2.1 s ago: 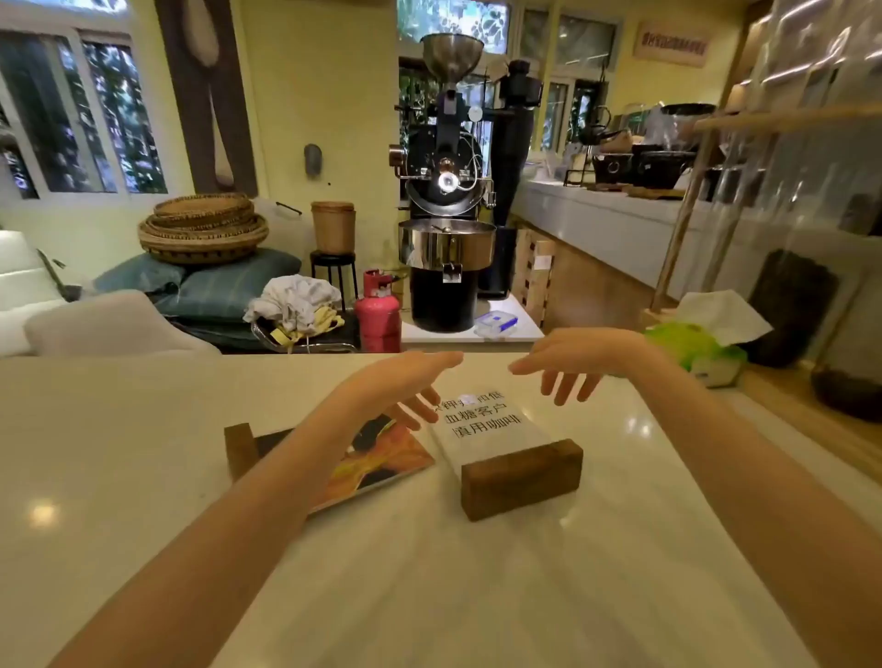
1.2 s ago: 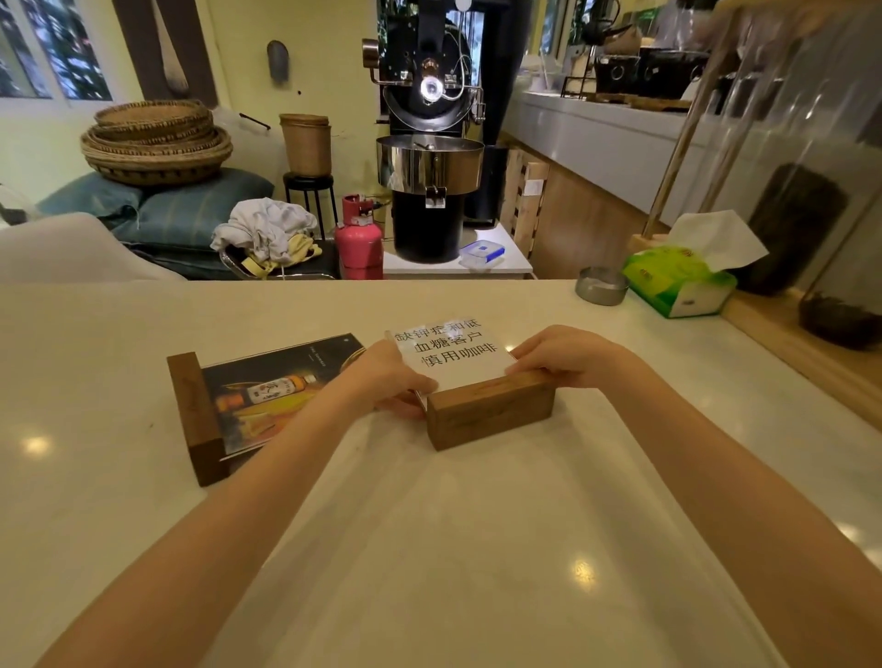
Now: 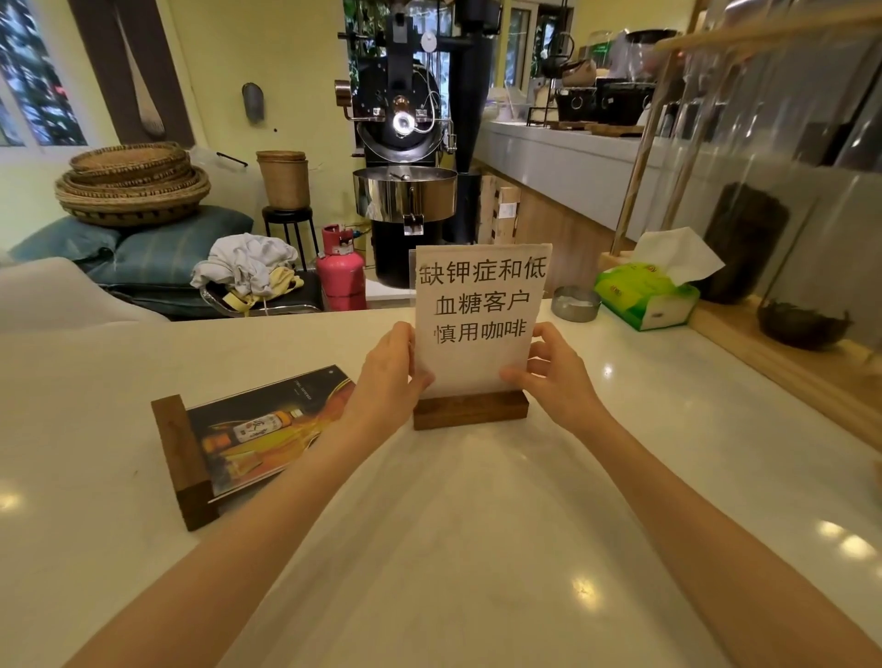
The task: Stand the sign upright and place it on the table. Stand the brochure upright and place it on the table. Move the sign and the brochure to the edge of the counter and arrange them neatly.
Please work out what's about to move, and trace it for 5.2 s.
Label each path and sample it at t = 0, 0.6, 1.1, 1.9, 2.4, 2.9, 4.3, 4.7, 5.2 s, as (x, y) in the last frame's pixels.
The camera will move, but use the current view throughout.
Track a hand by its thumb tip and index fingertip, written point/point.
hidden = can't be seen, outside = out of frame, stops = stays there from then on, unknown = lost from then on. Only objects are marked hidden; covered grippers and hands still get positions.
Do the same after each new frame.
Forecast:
white text sign with wooden base: (475, 335) (476, 336) (475, 333) (475, 333) (475, 333) (475, 333) (483, 333) (527, 334) (673, 340)
black and orange brochure with wooden base: (262, 437) (262, 437) (230, 441) (232, 410) (228, 356) (239, 364) (271, 363) (341, 340) (509, 314)
left hand: (430, 369)/(419, 346) (356, 379)/(360, 363) (249, 386)/(257, 381) (254, 386)/(249, 383) (243, 366)/(231, 352) (247, 376)/(230, 358) (259, 391)/(235, 360) (321, 369)/(301, 339) (470, 341)/(456, 313)
right hand: (500, 364)/(514, 334) (508, 340)/(511, 341) (316, 445)/(317, 471) (301, 424)/(312, 425) (327, 361)/(331, 342) (346, 365)/(353, 337) (506, 352)/(510, 330) (555, 360)/(555, 328) (707, 366)/(706, 338)

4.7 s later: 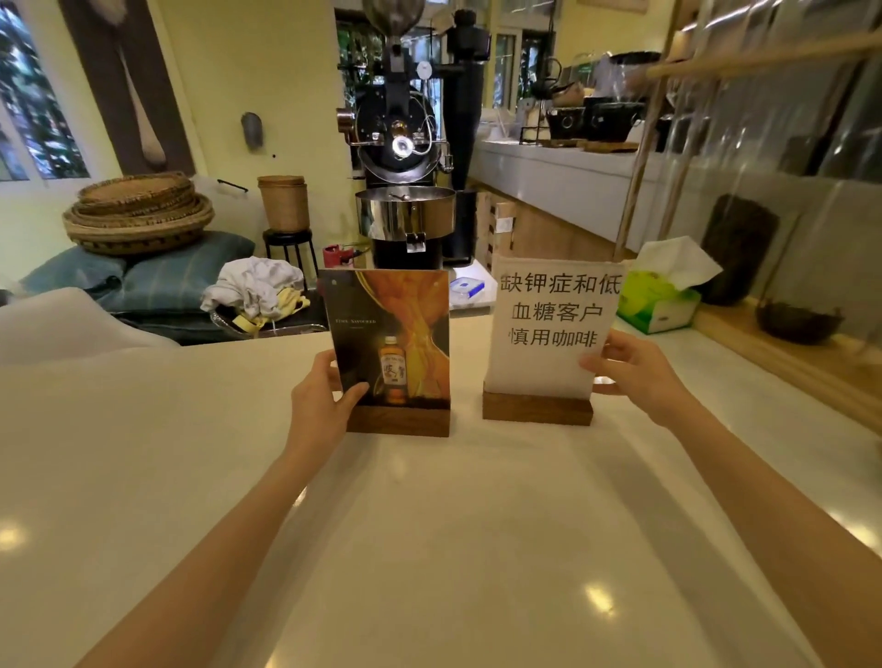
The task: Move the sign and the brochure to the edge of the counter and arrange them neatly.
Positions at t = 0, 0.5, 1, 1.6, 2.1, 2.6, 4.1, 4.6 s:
white text sign with wooden base: (551, 340) (684, 340) (805, 345) (855, 348) (870, 348) (871, 348) (867, 350) (860, 352)
black and orange brochure with wooden base: (393, 351) (526, 326) (651, 312) (714, 304) (737, 301) (742, 300) (774, 291) (774, 291)
left hand: (364, 380)/(343, 353) (497, 349)/(482, 324) (619, 333)/(604, 309) (684, 322)/(667, 293) (706, 320)/(699, 291) (712, 320)/(705, 290) (778, 383)/(800, 371) (754, 405)/(782, 394)
right hand: (580, 362)/(577, 333) (718, 362)/(715, 336) (844, 371)/(842, 356) outside outside outside outside outside

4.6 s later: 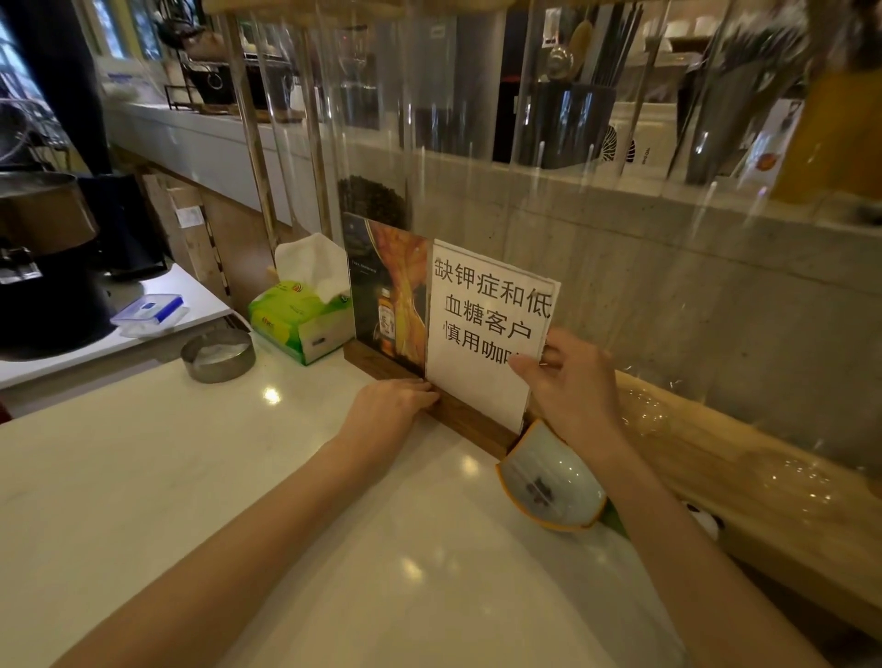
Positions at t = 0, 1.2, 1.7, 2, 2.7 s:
left hand: (412, 433)/(432, 413) (400, 381)/(406, 376) stops
right hand: (516, 356)/(516, 333) (414, 249)/(428, 257) (415, 249)/(424, 255) (409, 245)/(425, 248) (418, 245)/(424, 254)

